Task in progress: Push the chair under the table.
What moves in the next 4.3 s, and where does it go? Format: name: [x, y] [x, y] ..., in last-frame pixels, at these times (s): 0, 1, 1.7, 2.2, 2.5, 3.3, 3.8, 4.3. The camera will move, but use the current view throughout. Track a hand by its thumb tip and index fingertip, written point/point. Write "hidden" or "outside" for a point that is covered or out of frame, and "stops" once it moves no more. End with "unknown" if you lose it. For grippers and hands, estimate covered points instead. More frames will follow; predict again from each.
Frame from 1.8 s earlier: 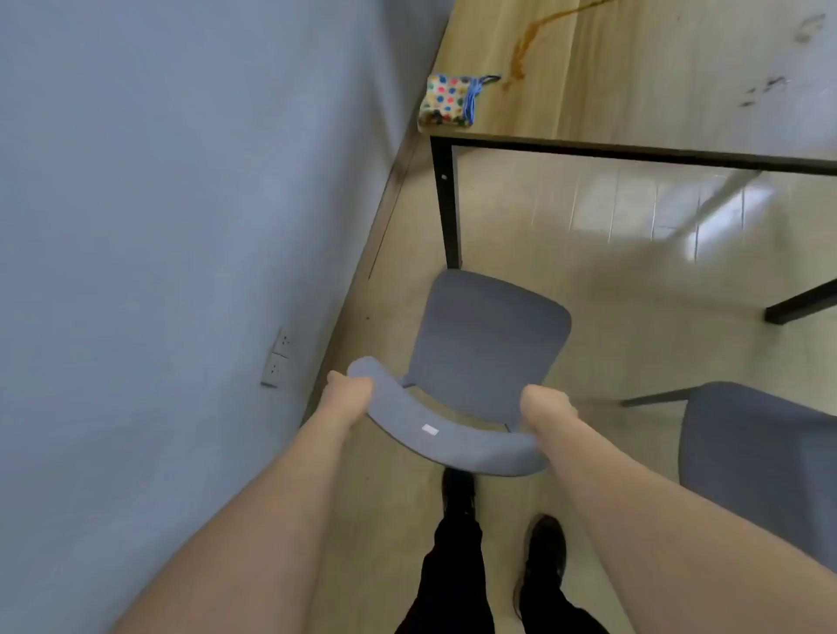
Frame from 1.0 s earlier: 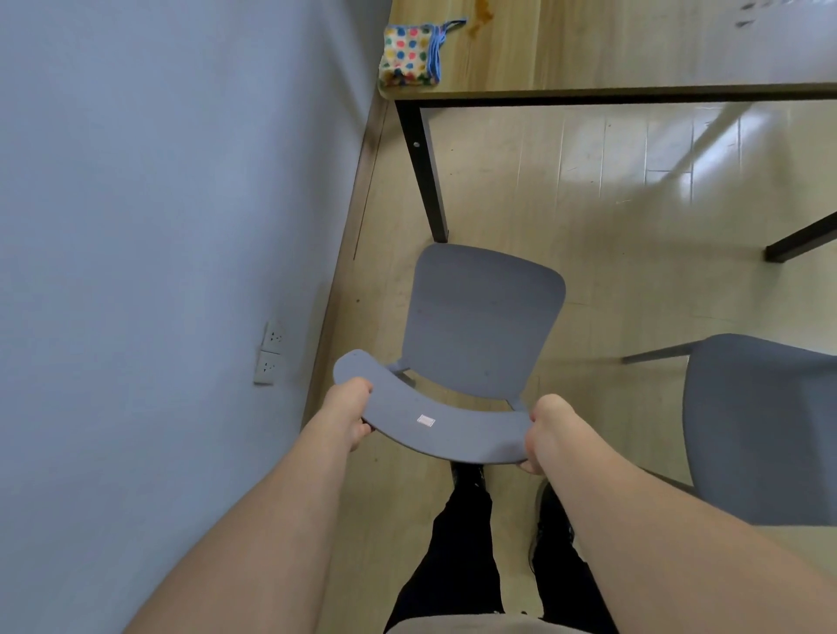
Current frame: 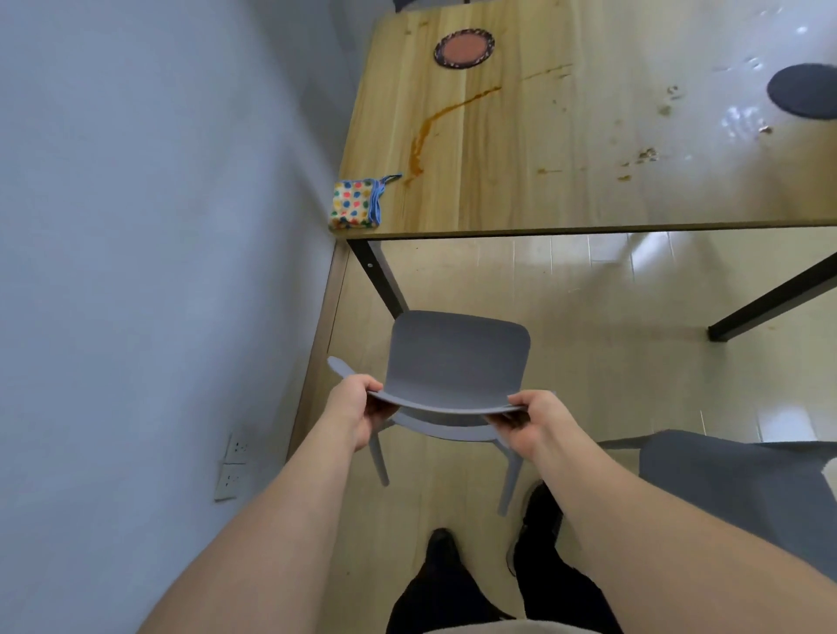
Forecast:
gray plastic chair with white sticker: [451, 379] [484, 295] [482, 289] [493, 272] stops
left hand: [380, 392]/[384, 387] [448, 272]/[444, 262] [450, 252]/[453, 259] [411, 362]/[408, 371] [403, 466]/[405, 467] outside outside outside
right hand: [506, 407]/[500, 399] [541, 254]/[544, 245] [542, 251]/[542, 256] [515, 346]/[508, 356] [507, 437]/[498, 441] [761, 632]/[740, 624] outside outside

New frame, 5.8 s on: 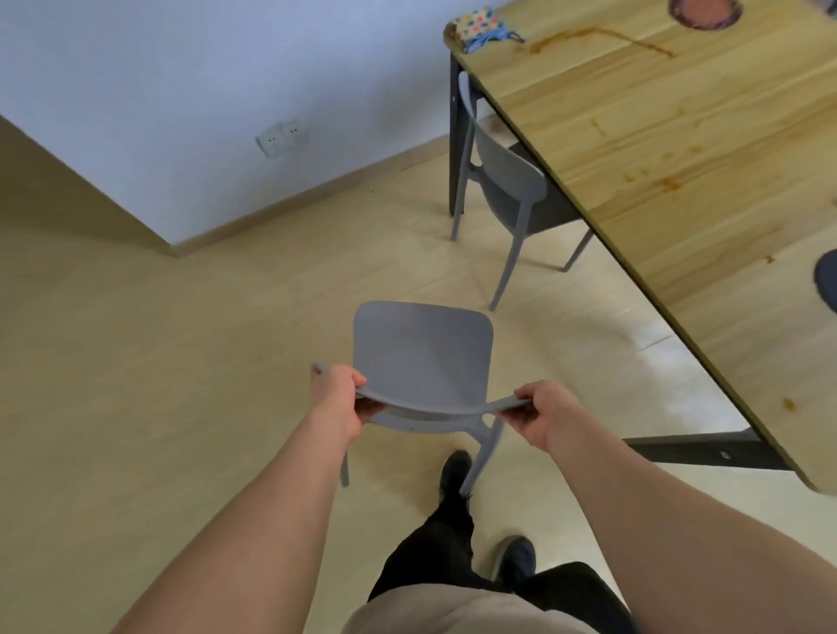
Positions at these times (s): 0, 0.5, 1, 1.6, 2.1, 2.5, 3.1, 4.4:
gray plastic chair: [421, 379] [580, 348] [648, 340] [706, 298] stops
left hand: [361, 386]/[355, 368] [518, 322]/[517, 309] [615, 284]/[612, 272] [742, 308]/[717, 273] outside outside outside outside
right hand: [517, 400]/[514, 393] [668, 407]/[663, 402] [704, 391]/[690, 390] outside/[831, 406] outside outside outside outside

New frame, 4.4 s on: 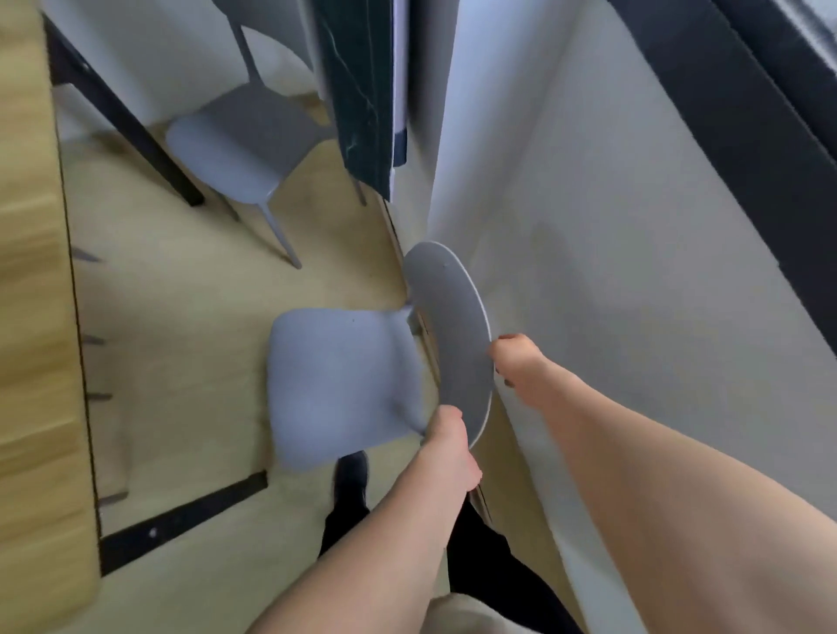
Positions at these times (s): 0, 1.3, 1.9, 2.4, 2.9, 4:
gray plastic chair: [386, 373] [196, 343] [183, 378] [205, 420] stops
gray plastic chair: [255, 124] [255, 124] [255, 124] [255, 124] [255, 124] [205, 109]
left hand: [463, 413]/[457, 428] [117, 419]/[120, 404] [110, 378]/[118, 382] [98, 103]/[116, 112] outside [180, 4]/[176, 4]
right hand: [490, 352]/[483, 353] [165, 322]/[155, 314] [110, 265]/[118, 271] [179, 67]/[179, 78] outside outside

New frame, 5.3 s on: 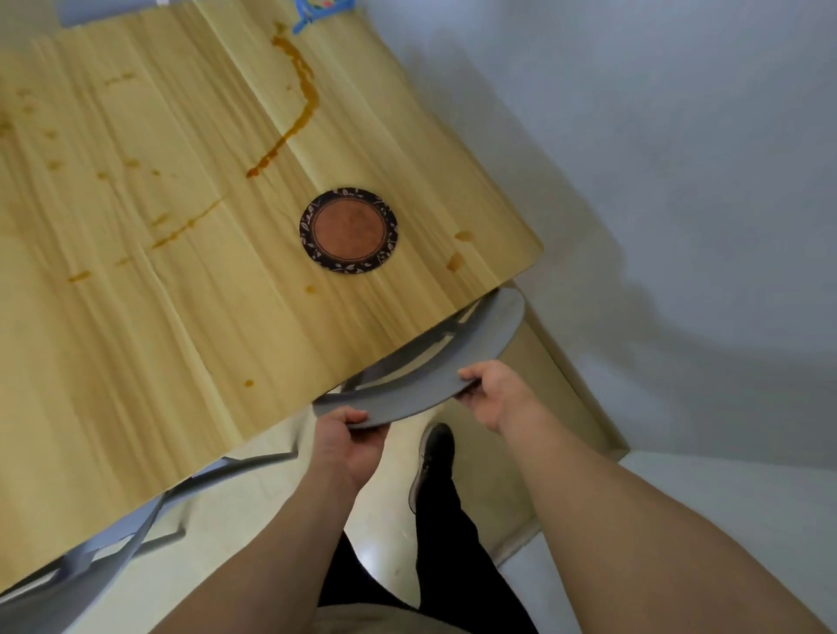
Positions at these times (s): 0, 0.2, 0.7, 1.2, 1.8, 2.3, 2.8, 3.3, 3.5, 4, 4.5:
gray plastic chair: [85, 569] [85, 569] [85, 569] [85, 569] [85, 569] [85, 569] [85, 569] [85, 569] [85, 569] [173, 537] [168, 553]
gray plastic chair: [425, 366] [410, 377] [410, 379] [412, 382] [437, 361] [449, 353] [454, 344] stops
left hand: [369, 424]/[365, 397] [363, 416]/[358, 391] [365, 401]/[354, 383] [374, 398]/[357, 388] [405, 378]/[393, 365] [410, 376]/[399, 367] [377, 380]/[382, 373] [208, 477]/[229, 474] [166, 523]/[188, 522] outside outside
right hand: [458, 379]/[456, 363] [454, 372]/[448, 361] [475, 334]/[470, 333] [482, 327]/[471, 324] [506, 311]/[499, 307] [514, 303]/[508, 299] [475, 328]/[477, 332] [335, 440]/[337, 443] [297, 466]/[307, 461] [107, 574]/[104, 570] [72, 600]/[86, 575]

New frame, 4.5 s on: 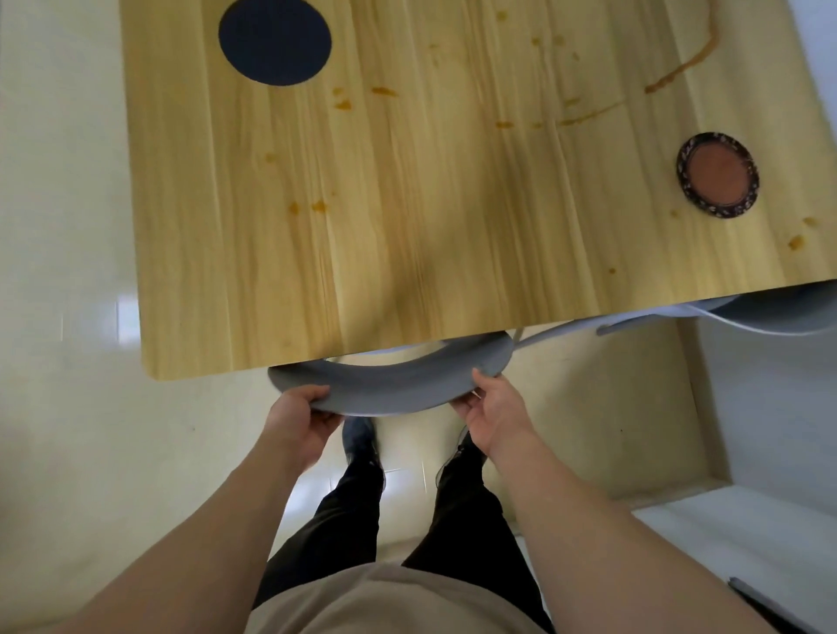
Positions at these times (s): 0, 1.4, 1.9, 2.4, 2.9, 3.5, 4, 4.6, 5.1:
gray plastic chair: [390, 379] [352, 375] [366, 381] [351, 384] [339, 386] stops
left hand: [329, 396]/[333, 379] [262, 397]/[269, 396] [213, 385]/[210, 399] [183, 390]/[189, 389] [203, 303]/[237, 303] [171, 152]/[221, 171] outside/[207, 14] outside outside
right hand: [469, 369]/[463, 358] [366, 401]/[375, 376] unknown

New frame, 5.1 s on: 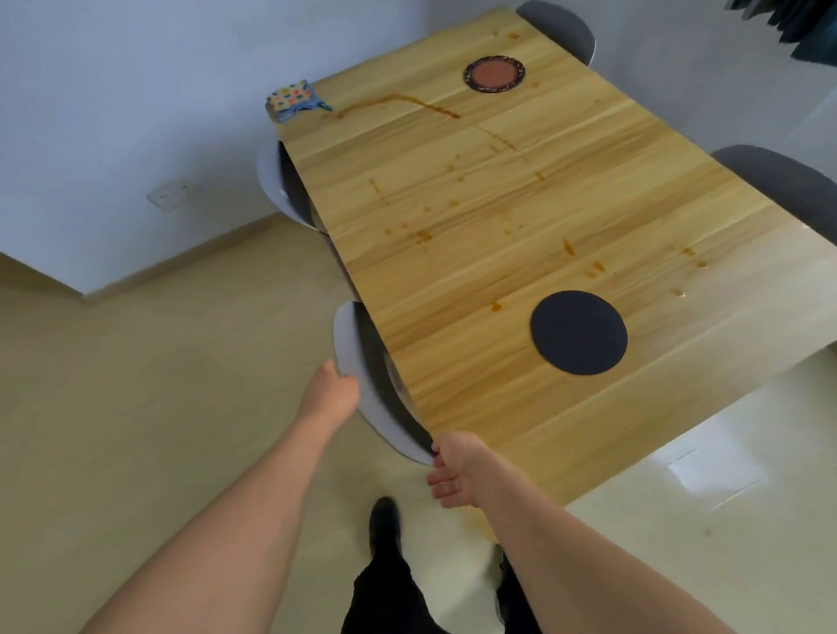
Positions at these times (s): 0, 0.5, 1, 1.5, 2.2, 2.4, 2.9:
gray plastic chair: [377, 386] [379, 388] [391, 404] [398, 412] [402, 407] [402, 364] [402, 364]
left hand: [347, 379]/[334, 368] [345, 368]/[354, 358] [358, 382]/[368, 370] [363, 392]/[371, 380] [362, 392]/[360, 391] [321, 389]/[318, 403] [211, 306]/[222, 318]
right hand: [438, 451]/[432, 468] [399, 450]/[403, 443] [409, 474]/[410, 469] [416, 490]/[414, 484] [400, 477]/[392, 479] [374, 435]/[370, 436] [269, 321]/[269, 325]

